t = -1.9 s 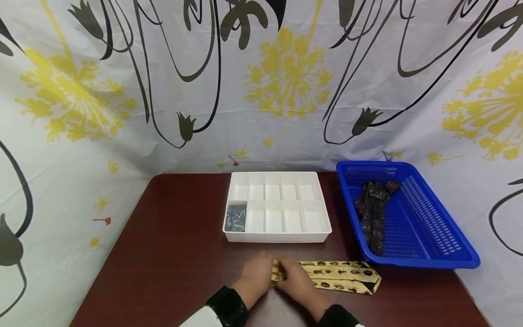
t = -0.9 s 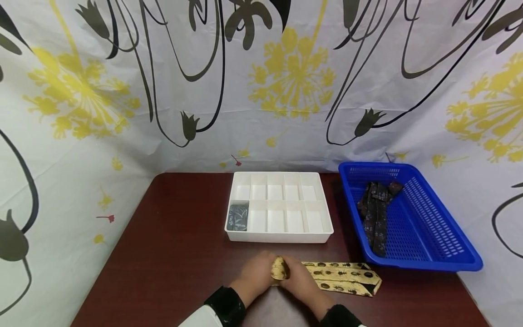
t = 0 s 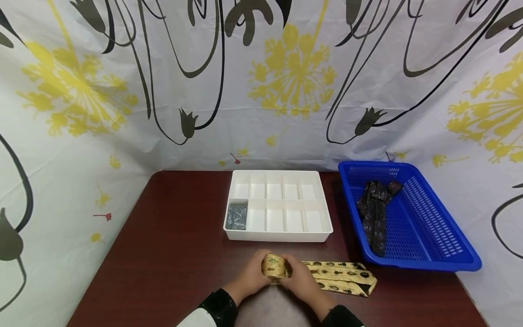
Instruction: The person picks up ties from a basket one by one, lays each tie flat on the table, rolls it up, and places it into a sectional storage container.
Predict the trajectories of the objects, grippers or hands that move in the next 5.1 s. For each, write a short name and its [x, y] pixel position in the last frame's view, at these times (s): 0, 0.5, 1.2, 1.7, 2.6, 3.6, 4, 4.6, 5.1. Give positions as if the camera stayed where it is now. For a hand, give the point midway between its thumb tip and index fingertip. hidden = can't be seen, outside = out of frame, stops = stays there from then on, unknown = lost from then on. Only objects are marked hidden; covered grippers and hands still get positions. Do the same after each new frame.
yellow patterned tie: [317, 273] [317, 274] [316, 273] [316, 273] [315, 273] [313, 272] [281, 269] stops

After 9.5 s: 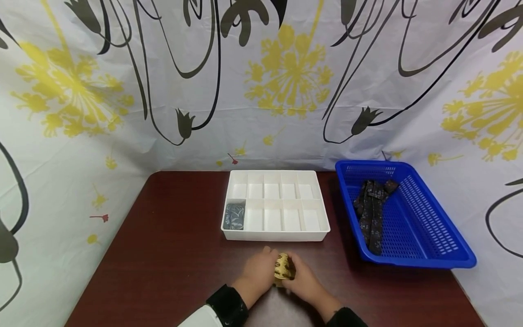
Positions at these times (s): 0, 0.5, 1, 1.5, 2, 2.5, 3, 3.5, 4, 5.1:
yellow patterned tie: [282, 268] [276, 265] [278, 268] [282, 268] [278, 266] [278, 267] [279, 267] [277, 270] [274, 280] [255, 218]
left hand: [277, 268] [271, 266] [278, 271] [275, 269] [276, 267] [281, 270] [277, 271] [274, 262] [279, 267] [257, 211]
right hand: [285, 270] [286, 270] [287, 271] [285, 270] [286, 270] [288, 270] [285, 268] [286, 268] [271, 274] [320, 219]

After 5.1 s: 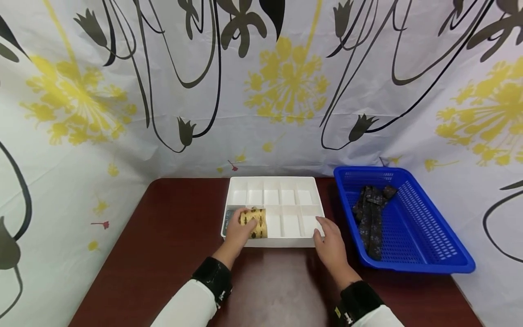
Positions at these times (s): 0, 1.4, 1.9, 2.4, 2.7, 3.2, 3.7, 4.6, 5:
yellow patterned tie: [255, 223] [259, 217] [255, 209] [257, 212] [258, 214] [260, 217] [258, 223] stops
left hand: [256, 216] [257, 211] [263, 216] [264, 216] [264, 216] [268, 217] [298, 217] [365, 252] [365, 252]
right hand: [320, 224] [328, 220] [328, 221] [328, 220] [323, 223] [355, 217] [394, 227] [377, 240] [376, 236]

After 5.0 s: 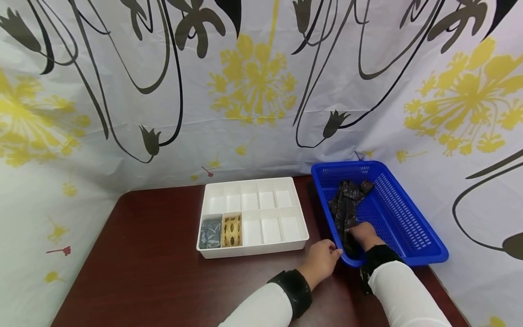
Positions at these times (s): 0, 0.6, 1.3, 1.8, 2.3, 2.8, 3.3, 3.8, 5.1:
dark brown floral tie: [346, 214] [355, 221] [366, 193] [359, 161] [329, 184] [271, 266] [267, 300] [288, 297] [292, 290]
left hand: [344, 252] [344, 253] [343, 254] [341, 223] [296, 200] [235, 203] [227, 253] [225, 282] [209, 290]
right hand: [355, 233] [371, 217] [383, 183] [380, 145] [377, 165] [325, 257] [344, 302] [369, 291] [388, 289]

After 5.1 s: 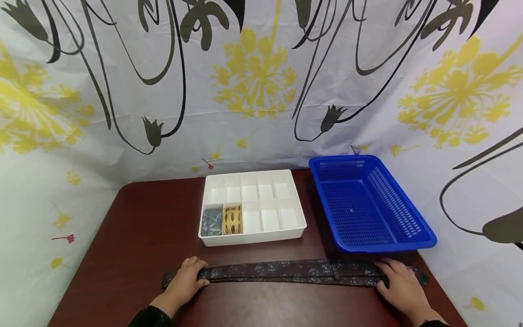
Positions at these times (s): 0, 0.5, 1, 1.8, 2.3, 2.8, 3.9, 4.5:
left hand: [211, 278] [211, 278] [177, 272] [164, 276] [167, 276] [175, 273] stops
right hand: [382, 276] [385, 274] [337, 270] [295, 271] [301, 270] [298, 266] [240, 275] [221, 275]

